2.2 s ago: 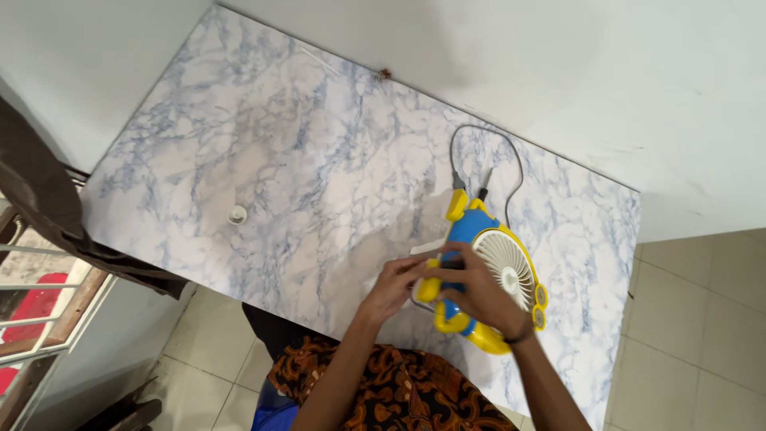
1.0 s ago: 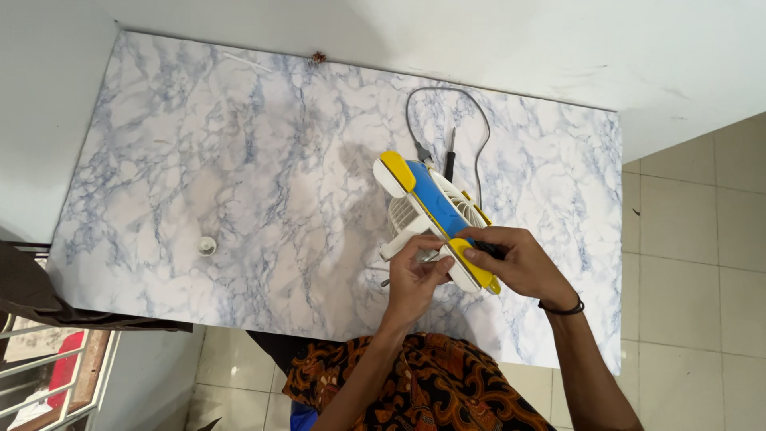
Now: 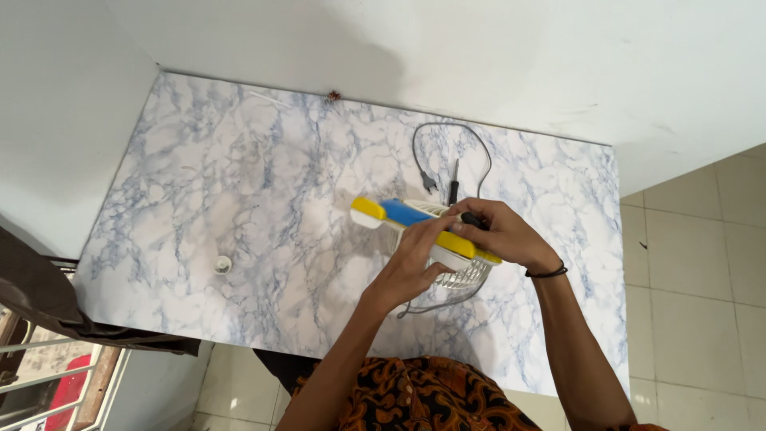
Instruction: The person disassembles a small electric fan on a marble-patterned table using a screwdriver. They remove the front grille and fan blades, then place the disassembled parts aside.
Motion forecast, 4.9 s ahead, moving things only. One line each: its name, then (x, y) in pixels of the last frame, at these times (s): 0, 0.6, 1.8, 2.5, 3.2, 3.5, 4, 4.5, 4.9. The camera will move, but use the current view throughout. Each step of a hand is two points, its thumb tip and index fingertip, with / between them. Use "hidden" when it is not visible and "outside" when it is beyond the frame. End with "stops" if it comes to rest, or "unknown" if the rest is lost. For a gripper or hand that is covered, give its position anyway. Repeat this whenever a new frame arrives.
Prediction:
yellow, blue and white electric fan: (431, 239) (391, 255) (412, 255) (406, 255) (403, 253) (405, 257) stops
black-handled screwdriver: (474, 220) (490, 236) (477, 255) (456, 258) (465, 269) (454, 276) (451, 279) (457, 284) (457, 287)
left hand: (449, 268)/(453, 216) (444, 266)/(448, 226) (418, 254)/(422, 234) (416, 254)/(418, 234) (431, 254)/(434, 240) (433, 257)/(434, 244) stops
right hand: (454, 227)/(446, 220) (480, 241)/(473, 223) (495, 246)/(484, 243) (479, 252)/(470, 252) (463, 273)/(456, 264) (461, 264)/(450, 280) (449, 277)/(436, 276) (446, 283)/(439, 278) (445, 289)/(440, 279)

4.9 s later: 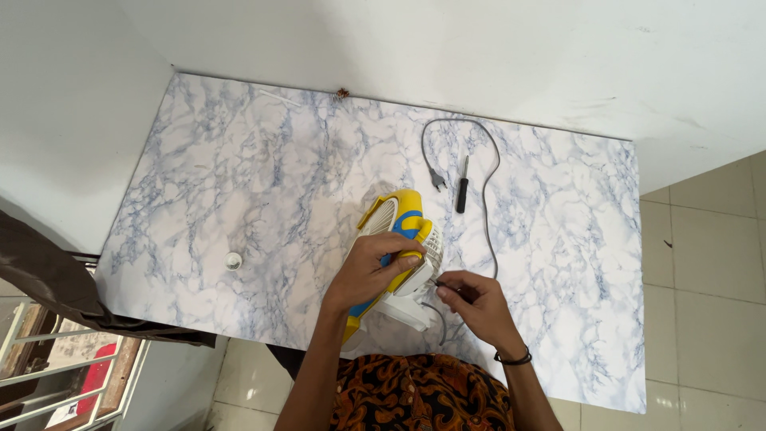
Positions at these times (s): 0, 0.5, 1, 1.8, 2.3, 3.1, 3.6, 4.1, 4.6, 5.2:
yellow, blue and white electric fan: (395, 263) (392, 262) (387, 259) (399, 260) (414, 265) (389, 253) (389, 257) (396, 249) stops
black-handled screwdriver: (455, 289) (453, 290) (456, 290) (498, 276) (527, 287) (517, 299) (496, 300) (478, 296) (430, 304) (413, 289)
left hand: (417, 262)/(422, 250) (417, 264)/(423, 252) (420, 266)/(425, 255) (479, 283)/(479, 269) (518, 295)/(514, 285) (478, 207)/(467, 202) (480, 237)/(478, 227) (452, 288)/(462, 280) (408, 313)/(408, 303) (234, 291)/(233, 287)
right hand: (441, 291)/(437, 280) (440, 294)/(444, 282) (442, 292)/(436, 283) (486, 262)/(465, 260) (512, 280)/(496, 271) (513, 277)/(510, 294) (497, 277)/(471, 271) (481, 269)/(453, 266) (425, 276)/(392, 276) (406, 260)/(386, 264)

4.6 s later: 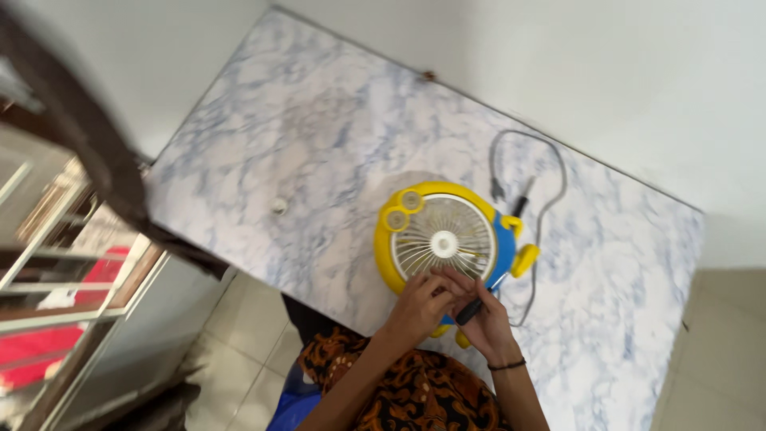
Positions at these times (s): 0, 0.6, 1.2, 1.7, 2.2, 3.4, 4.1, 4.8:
yellow, blue and white electric fan: (445, 249) (445, 249) (445, 249) (437, 254) (450, 244) (459, 239) (447, 238) (445, 240)
black-handled screwdriver: (475, 305) (456, 288) (525, 288) (493, 298) (524, 287) (466, 317) (508, 312) (476, 314)
left hand: (451, 307)/(455, 298) (275, 241)/(274, 237) (249, 211)/(246, 211) (386, 264)/(364, 237) (404, 251)/(393, 232) (420, 273)/(402, 233) (398, 273)/(382, 247) (393, 299)/(394, 285)
right hand: (479, 277)/(443, 269) (459, 258)/(434, 257) (535, 259)/(513, 256) (503, 277)/(485, 275) (488, 278)/(495, 269) (455, 309)/(456, 295) (487, 315)/(495, 300) (475, 314)/(480, 301)

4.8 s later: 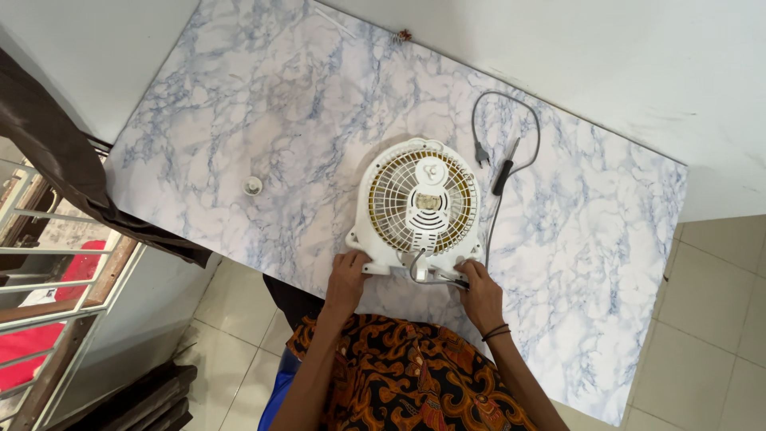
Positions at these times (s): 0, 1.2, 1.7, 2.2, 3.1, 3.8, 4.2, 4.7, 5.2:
yellow, blue and white electric fan: (419, 208) (419, 205) (415, 201) (414, 202) (433, 194) (431, 191) (423, 191) (429, 193) (427, 195)
black-handled screwdriver: (456, 281) (457, 275) (464, 274) (475, 262) (466, 279) (424, 261) (409, 257) stops
left hand: (370, 273)/(369, 259) (373, 273)/(373, 256) (378, 270)/(374, 256) (386, 277)/(378, 262) (423, 290)/(425, 278) (396, 264)/(400, 244) (410, 258)/(408, 240) (412, 258)/(409, 239) (417, 263)/(407, 243)
right hand: (455, 281)/(459, 268) (462, 281)/(461, 262) (464, 272)/(465, 260) (464, 270)/(471, 253) (457, 282)/(454, 266) (419, 265)/(424, 258) (405, 258)/(415, 238) (399, 267)/(412, 253) (407, 264)/(408, 254)

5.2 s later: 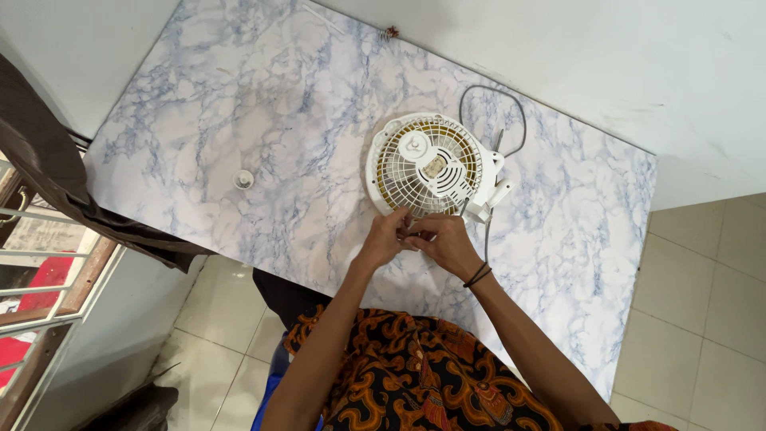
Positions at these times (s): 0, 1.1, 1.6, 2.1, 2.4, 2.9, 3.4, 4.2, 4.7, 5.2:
black-handled screwdriver: (413, 235) (422, 231) (423, 233) (427, 232) (428, 235) (428, 240) (425, 237) (432, 237) stops
left hand: (418, 243)/(409, 223) (428, 236)/(414, 213) (431, 242)/(419, 219) (426, 235)/(417, 215) (432, 236)/(419, 223) (431, 242)/(420, 224) (425, 241)/(432, 229) (436, 243)/(426, 234) (434, 242)/(438, 221) (439, 239)/(427, 220)
right hand: (410, 241)/(411, 231) (421, 231)/(426, 227) (420, 243)/(419, 229) (437, 238)/(416, 229) (423, 238)/(439, 236) (423, 248)/(419, 235) (439, 237)/(419, 231) (434, 243)/(430, 232) (442, 237)/(431, 227) (452, 240)/(429, 238)

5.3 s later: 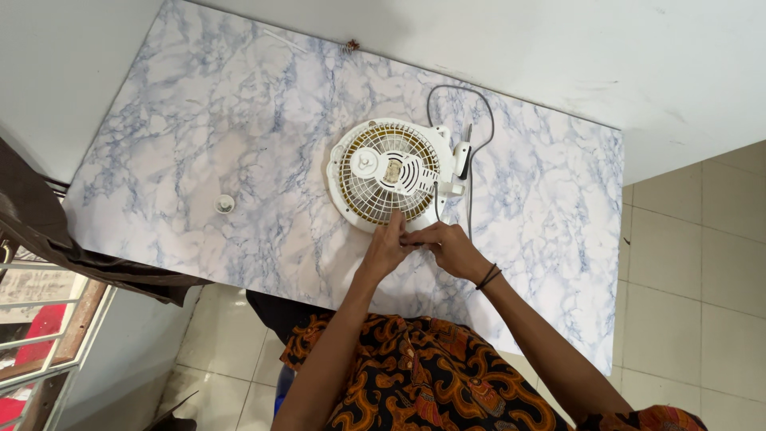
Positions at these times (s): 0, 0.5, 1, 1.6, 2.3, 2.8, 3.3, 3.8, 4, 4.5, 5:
left hand: (418, 242)/(401, 227) (415, 239)/(399, 229) (409, 247)/(414, 234) (411, 248)/(411, 236) (415, 248)/(409, 241) (411, 242)/(410, 233) (415, 249)/(417, 233) stops
right hand: (428, 245)/(406, 240) (411, 241)/(415, 237) (415, 247)/(399, 239) (418, 242)/(410, 234) (413, 246)/(425, 244) (415, 250)/(413, 233) (422, 251)/(405, 242) (421, 246)/(411, 235) (419, 251)/(414, 236) (419, 248)/(420, 232) (418, 251)/(423, 236)

